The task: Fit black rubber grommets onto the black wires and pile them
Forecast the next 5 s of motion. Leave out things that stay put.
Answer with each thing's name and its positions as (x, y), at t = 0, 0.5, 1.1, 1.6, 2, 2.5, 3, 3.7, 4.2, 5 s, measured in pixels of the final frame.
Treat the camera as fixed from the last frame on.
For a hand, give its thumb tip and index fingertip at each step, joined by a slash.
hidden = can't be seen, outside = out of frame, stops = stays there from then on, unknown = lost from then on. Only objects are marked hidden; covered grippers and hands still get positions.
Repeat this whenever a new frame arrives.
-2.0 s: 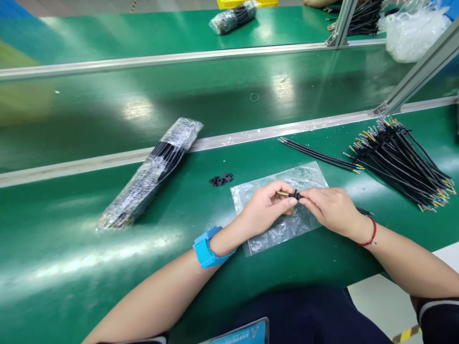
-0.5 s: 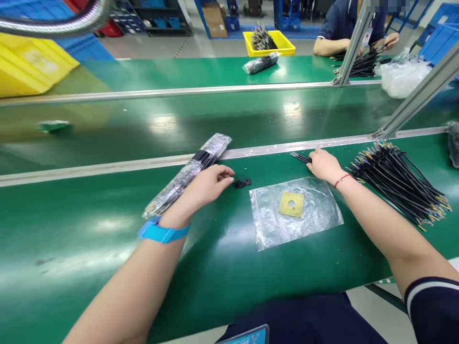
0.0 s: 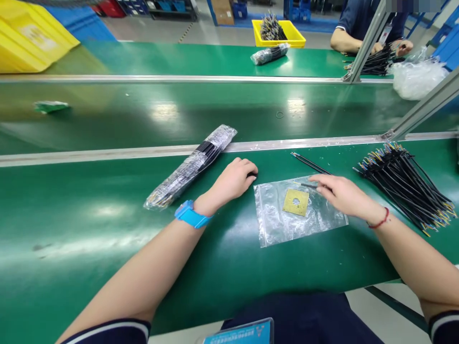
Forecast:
black wire: (337, 194) (340, 202) (342, 198) (343, 201) (339, 203) (335, 209) (334, 204) (392, 193) hidden hidden
black wire: (313, 167) (313, 167) (313, 167) (313, 167) (313, 167) (313, 167) (313, 167) (313, 167) (340, 177) (333, 206)
black rubber grommet: (254, 174) (295, 177) (299, 183) (301, 185) (307, 193) (312, 202) (313, 199) hidden hidden hidden
black rubber grommet: (241, 178) (241, 178) (241, 178) (241, 178) (241, 178) (241, 178) (241, 178) (241, 178) (246, 176) (263, 182)
left hand: (257, 177)/(259, 178) (296, 179)/(294, 174) (299, 185)/(296, 181) (302, 191)/(298, 184) (309, 198)/(302, 194) (308, 205)/(310, 205) (311, 204)/(311, 200) (254, 169)/(248, 161) (247, 180)/(246, 177) (274, 186)/(280, 185)
right hand: (318, 186)/(308, 183) (318, 196)/(312, 198) (323, 193)/(315, 190) (321, 199)/(312, 196) (318, 201)/(312, 201) (312, 205)/(318, 219) (316, 203)/(315, 211) (362, 174)/(362, 178) (333, 179)/(330, 177) (320, 208)/(313, 204)

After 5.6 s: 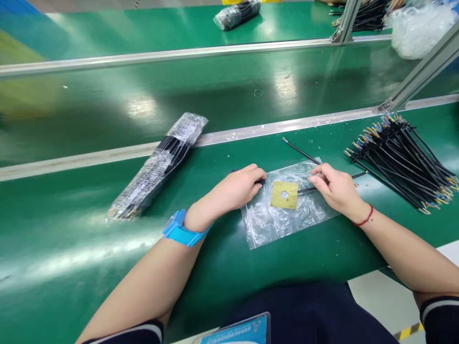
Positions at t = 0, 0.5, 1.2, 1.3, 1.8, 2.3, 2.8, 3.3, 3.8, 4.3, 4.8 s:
black wire: (324, 185) (339, 190) (330, 191) (330, 192) (330, 194) (327, 203) (382, 176) hidden hidden hidden hidden
black wire: (316, 161) (316, 161) (316, 161) (316, 161) (316, 161) (316, 161) (316, 161) (321, 163) (325, 194) (349, 204) (331, 197)
black rubber grommet: (262, 182) (261, 180) (280, 177) (281, 178) (290, 182) (298, 200) hidden hidden hidden hidden hidden
black rubber grommet: (236, 173) (236, 173) (236, 173) (236, 173) (236, 173) (236, 173) (237, 172) (238, 170) (254, 177) (263, 185) (280, 180)
left hand: (259, 184)/(265, 182) (259, 183)/(265, 183) (282, 179)/(280, 175) (283, 180)/(281, 176) (290, 185)/(284, 183) (294, 200)/(298, 202) (251, 172)/(250, 160) (240, 173)/(241, 173) (256, 180)/(260, 177) (260, 185)/(269, 184) (283, 186)/(283, 180)
right hand: (307, 181)/(309, 177) (313, 189)/(305, 190) (311, 188)/(301, 183) (311, 187)/(301, 182) (305, 193)/(298, 188) (301, 200)/(300, 211) (353, 162)/(354, 169) (315, 161)/(315, 157) (307, 181)/(294, 177) (314, 193)/(305, 192) (313, 191)/(300, 188)

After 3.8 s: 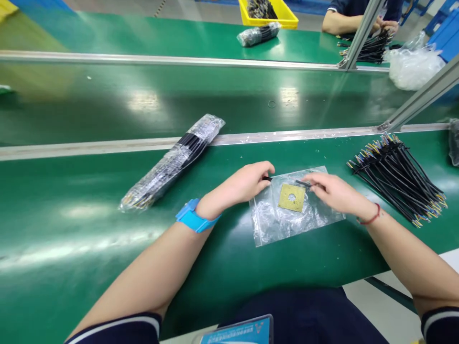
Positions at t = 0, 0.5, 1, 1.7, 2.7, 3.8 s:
black wire: (337, 194) (352, 207) (340, 198) (334, 201) (331, 205) hidden
black rubber grommet: (268, 178) (274, 186) (294, 182) (303, 189) (308, 198) hidden
left hand: (268, 181)/(271, 179) (270, 186)/(278, 187) (294, 187)/(293, 182) (302, 195)/(296, 190) (305, 203)/(307, 200) (256, 158)/(256, 158)
right hand: (314, 185)/(302, 181) (319, 198)/(309, 197) (320, 194)/(308, 191) (313, 199)/(306, 196) (309, 203)/(311, 216) (314, 192)/(311, 191)

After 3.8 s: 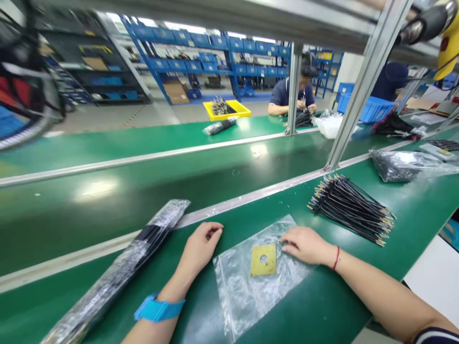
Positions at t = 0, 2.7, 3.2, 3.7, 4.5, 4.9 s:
clear bag of black grommets: (403, 165) (427, 128) (330, 231) (279, 138) (253, 174) (253, 165)
right hand: (284, 244)/(283, 244) (453, 104)/(447, 106) (361, 104)/(363, 95) (328, 161)/(314, 166) (288, 139)/(293, 129) (292, 125)/(294, 113)

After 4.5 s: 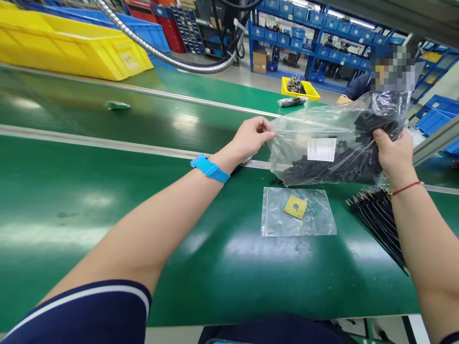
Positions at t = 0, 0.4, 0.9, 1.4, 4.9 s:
clear bag of black grommets: (337, 145) (350, 137) (363, 152) (384, 143) (421, 183)
left hand: (274, 136)/(270, 134) (279, 132)/(274, 130) (313, 126)/(311, 123) (387, 77)/(394, 74) (285, 166)/(284, 164)
right hand: (372, 131)/(377, 125) (388, 118)/(391, 109) (407, 146)/(411, 144) (438, 159)/(429, 160) (357, 194)/(359, 181)

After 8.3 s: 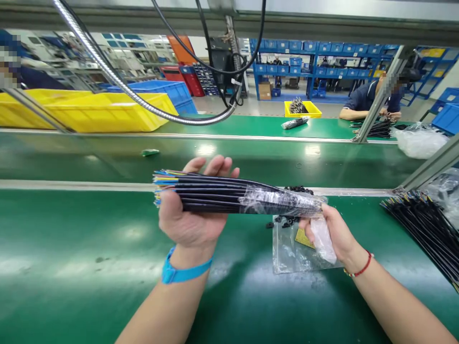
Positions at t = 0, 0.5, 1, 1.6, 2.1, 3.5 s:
plastic-wrapped bundle of black wires: (237, 196) (329, 250) (308, 223) (316, 225) (313, 226) (343, 296)
crumpled clear plastic wrap: (323, 239) hidden hidden (348, 211) (355, 203) outside
left hand: (173, 189)/(213, 165) (299, 248)/(326, 246) (313, 244)/(309, 217) (318, 249)/(311, 224) (318, 255)/(313, 231) (322, 332)/(340, 291)
right hand: (319, 202)/(304, 216) (353, 204)/(343, 193) unknown

